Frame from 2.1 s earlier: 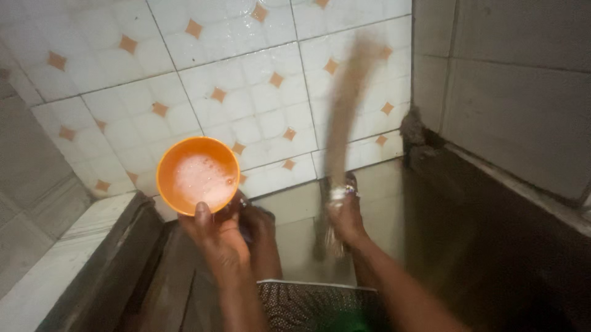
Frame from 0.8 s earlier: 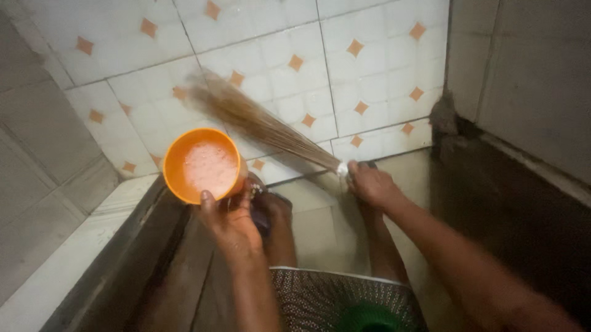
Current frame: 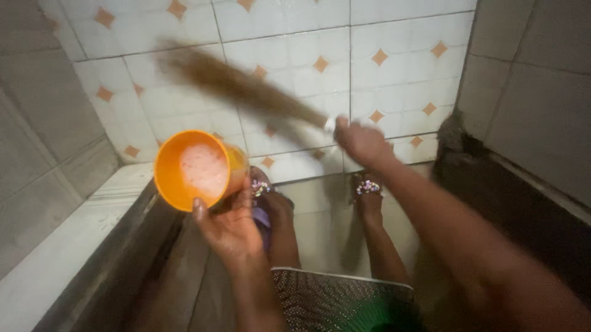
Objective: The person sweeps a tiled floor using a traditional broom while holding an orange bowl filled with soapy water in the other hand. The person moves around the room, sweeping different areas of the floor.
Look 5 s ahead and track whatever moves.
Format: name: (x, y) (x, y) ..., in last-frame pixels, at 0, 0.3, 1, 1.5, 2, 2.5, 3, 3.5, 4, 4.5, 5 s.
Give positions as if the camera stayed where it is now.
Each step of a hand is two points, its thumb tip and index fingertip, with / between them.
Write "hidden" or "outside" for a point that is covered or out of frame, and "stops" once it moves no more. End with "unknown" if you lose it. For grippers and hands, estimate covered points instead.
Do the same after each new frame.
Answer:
orange plastic bowl: (199, 172) (194, 170) (195, 170) (192, 163) (190, 160) (195, 153) (194, 153) (201, 152) (205, 153) (205, 151) (225, 149)
traditional straw hand broom: (268, 98) (403, 14) (235, 4) outside (311, 25) (212, 1) (257, 36) (291, 51) (287, 65) (395, 29) (293, 72)
left hand: (195, 204)/(201, 179) (193, 202)/(197, 178) (194, 201)/(201, 179) (197, 197)/(186, 187) (193, 191)/(187, 181) (197, 188)/(189, 173) (196, 187)/(189, 173) (202, 186)/(199, 172) (207, 187)/(197, 170) (205, 185)/(196, 169) (226, 178)/(218, 157)
right hand: (340, 136)/(345, 127) (397, 71)/(416, 66) (270, 75)/(278, 29) (315, 26)/(331, 9) (266, 24)/outside (255, 53)/(262, 24) (296, 107)/(306, 72) (320, 125)/(333, 94) (318, 138)/(329, 110) (361, 87)/(363, 90) (328, 132)/(338, 116)

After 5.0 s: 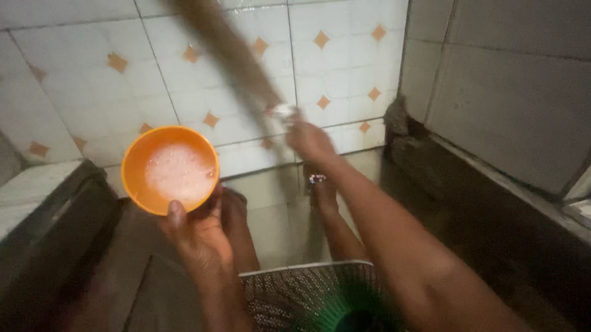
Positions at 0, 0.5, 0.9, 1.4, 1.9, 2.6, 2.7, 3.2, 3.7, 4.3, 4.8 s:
orange plastic bowl: (171, 171) (197, 182) (205, 172) (198, 172) (172, 179) (141, 204) (136, 209) (133, 201) (139, 196) (130, 197) (130, 192)
traditional straw hand broom: (245, 72) (257, 106) (364, 102) (266, 149) (324, 145) (285, 149) (252, 147) (249, 110) (210, 73) (156, 91) (191, 127)
left hand: (175, 206)/(165, 179) (198, 216)/(193, 194) (211, 208)/(185, 194) (225, 192)/(159, 201) (176, 211)/(159, 199) (135, 241)/(149, 215) (130, 245)/(143, 220) (130, 238)/(148, 215) (134, 236)/(149, 212) (126, 233)/(141, 213) (123, 230)/(140, 209)
right hand: (288, 133)/(297, 115) (320, 178)/(327, 156) (342, 166)/(360, 159) (334, 202)/(332, 200) (362, 213)/(367, 200) (340, 196)/(340, 206) (320, 192)/(323, 191) (327, 147)/(326, 134) (278, 111)/(274, 94) (256, 112)/(244, 98) (268, 139)/(277, 133)

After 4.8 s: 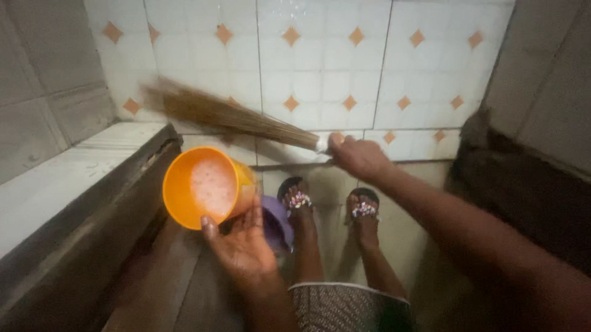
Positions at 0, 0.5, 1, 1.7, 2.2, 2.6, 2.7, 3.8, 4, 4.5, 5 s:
orange plastic bowl: (208, 187) (212, 180) (214, 175) (210, 166) (208, 164) (207, 164) (207, 166) (197, 160) (196, 159) (192, 161) (200, 153)
traditional straw hand broom: (259, 124) (283, 98) (420, 17) (256, 32) (247, 13) (245, 4) (228, 8) outside outside (245, 64) (280, 111)
left hand: (201, 226)/(209, 201) (202, 217)/(216, 191) (205, 210)/(219, 189) (203, 205)/(221, 177) (203, 203)/(220, 176) (203, 205)/(217, 177) (202, 205)/(217, 178) (196, 199)/(212, 172) (197, 201)/(212, 174) (190, 201)/(212, 171) (191, 192)/(213, 165)
right hand: (330, 153)/(338, 147) (359, 153)/(368, 140) (404, 69)/(412, 78) (314, 88)/(327, 63) (294, 66)/(307, 41) (263, 62)/(282, 43) (257, 56)/(272, 40) (285, 49)/outside (266, 20)/(278, 4) (328, 84)/(337, 75) (354, 124)/(363, 110)

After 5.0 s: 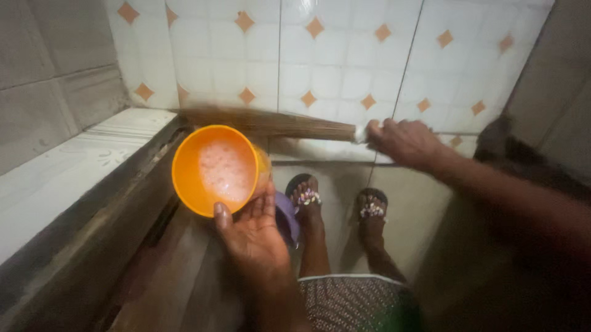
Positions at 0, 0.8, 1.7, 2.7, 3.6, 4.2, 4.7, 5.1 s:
orange plastic bowl: (221, 170) (240, 171) (278, 249) (384, 184) (320, 159) (260, 194) (237, 191) (231, 211)
traditional straw hand broom: (295, 126) (357, 103) (467, 79) (485, 117) (458, 72) (338, 64) (326, 73) (375, 100)
left hand: (212, 210)/(232, 182) (236, 218)/(223, 178) (281, 312)/(251, 236) (392, 237)/(343, 175) (330, 205)/(296, 159) (260, 249)/(257, 203) (276, 238)/(247, 221) (267, 248)/(236, 230)
right hand: (370, 141)/(379, 127) (406, 157)/(409, 165) (404, 121)/(397, 128) (431, 95)/(426, 95) (416, 109)/(423, 109) (389, 121)/(399, 117) (376, 145)/(395, 135) (406, 193)/(420, 191)

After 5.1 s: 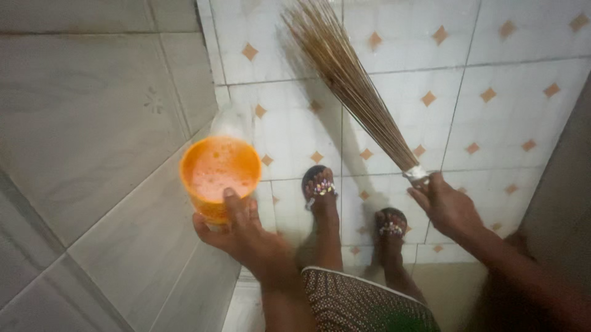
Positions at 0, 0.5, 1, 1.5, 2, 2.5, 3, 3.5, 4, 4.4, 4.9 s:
orange plastic bowl: (221, 178) (228, 188) (227, 185) (228, 181) (227, 180) (234, 178) (236, 173) (248, 167) (254, 162) (258, 167) (277, 152)
traditional straw hand broom: (369, 111) (336, 132) (337, 123) (287, 79) (260, 64) (319, 65) (324, 81) (430, 79) (378, 165) (466, 111) (400, 113)
left hand: (249, 210)/(225, 194) (220, 226)/(219, 195) (218, 219)/(223, 192) (219, 215)/(223, 190) (219, 215)/(227, 186) (223, 210)/(239, 185) (227, 204)/(234, 183) (242, 196)/(236, 179) (245, 194)/(241, 174) (251, 193)/(246, 176) (273, 184)/(265, 163)
right hand: (411, 194)/(428, 192) (398, 143)/(402, 136) (405, 134)/(413, 123) (332, 117)/(349, 102) (285, 116)/(305, 104) (337, 117)/(356, 110) (357, 143)/(373, 140) (434, 114)/(455, 110) (441, 191)/(447, 192) (470, 162)/(484, 163) (343, 160)/(347, 160)

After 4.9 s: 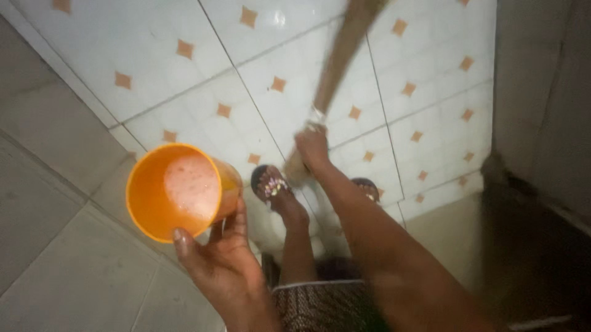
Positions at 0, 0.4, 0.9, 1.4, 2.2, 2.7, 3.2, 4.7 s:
orange plastic bowl: (180, 193) (186, 183) (178, 186) (184, 184) (189, 183) (196, 241) (148, 223) (181, 231)
traditional straw hand broom: (333, 74) (396, 64) (408, 21) (383, 8) (357, 36) (265, 50) (245, 147) (247, 10)
left hand: (176, 239)/(178, 205) (181, 228)/(189, 196) (176, 225)/(186, 197) (181, 225)/(187, 198) (187, 228)/(181, 196) (194, 294)/(167, 268) (152, 241)/(135, 240) (180, 267)/(189, 233)
right hand: (294, 143)/(298, 142) (350, 120)/(353, 126) (374, 74)/(380, 78) (371, 39)/(376, 39) (322, 92)/(322, 96) (288, 159)/(302, 134) (309, 209)/(317, 182) (287, 46)/(302, 26)

